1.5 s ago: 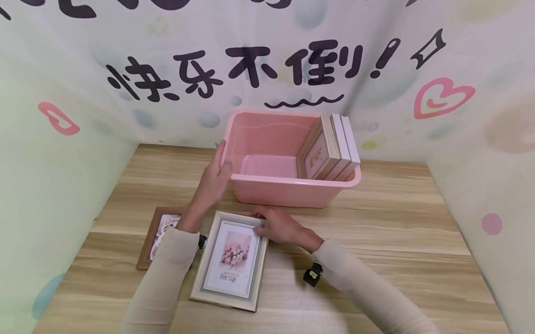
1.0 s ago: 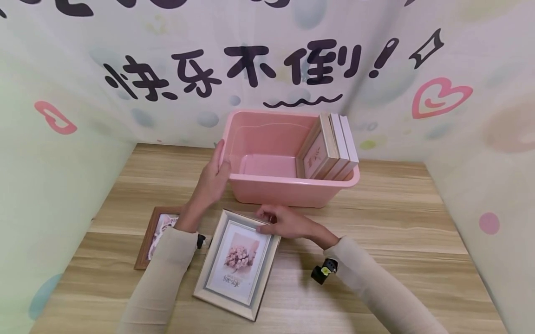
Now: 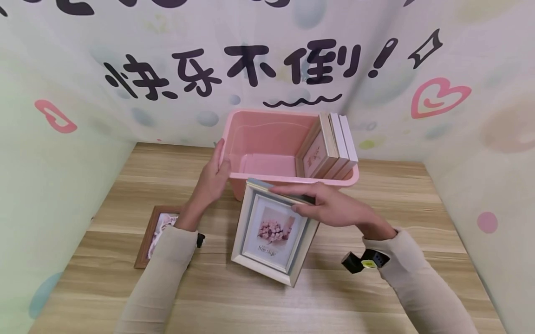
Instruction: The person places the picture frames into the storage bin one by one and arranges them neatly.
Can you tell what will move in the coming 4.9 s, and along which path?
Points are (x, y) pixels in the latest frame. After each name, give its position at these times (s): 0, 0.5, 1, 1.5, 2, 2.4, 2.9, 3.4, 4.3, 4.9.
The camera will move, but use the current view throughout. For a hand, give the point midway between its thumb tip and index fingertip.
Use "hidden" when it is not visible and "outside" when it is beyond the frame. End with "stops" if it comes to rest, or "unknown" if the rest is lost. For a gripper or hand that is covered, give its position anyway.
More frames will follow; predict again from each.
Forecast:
large cream and blue picture frame: (275, 232) (293, 184) (302, 125) (305, 112) (297, 128) (292, 139) (293, 146) (298, 147) (304, 148) (306, 149)
right hand: (281, 200) (312, 146) (333, 90) (333, 83) (316, 102) (303, 116) (296, 129) (299, 128) (308, 133) (323, 132)

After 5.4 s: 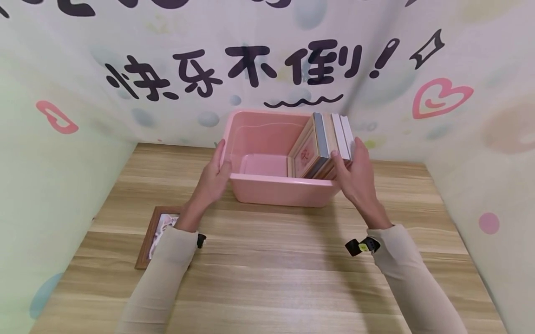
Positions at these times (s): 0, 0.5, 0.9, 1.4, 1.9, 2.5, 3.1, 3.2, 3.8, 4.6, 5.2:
small brown wooden picture frame: (164, 238) (164, 238) (164, 238) (169, 238) (171, 238) (174, 225) (182, 174) (188, 155) (227, 115) (280, 116) (298, 126)
left hand: (226, 148) (223, 145) (197, 164) (185, 199) (188, 211) (188, 200) (195, 150) (199, 135) (234, 101) (286, 107) (305, 118)

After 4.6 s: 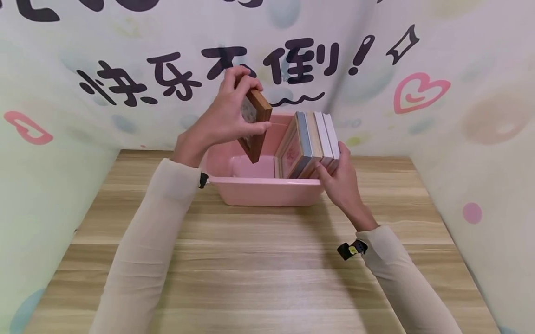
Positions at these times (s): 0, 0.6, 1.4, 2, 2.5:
small brown wooden picture frame: (252, 118) (273, 127) (278, 149) (279, 158) (283, 160)
left hand: (264, 107) (286, 118) (288, 142) (286, 153) (291, 156)

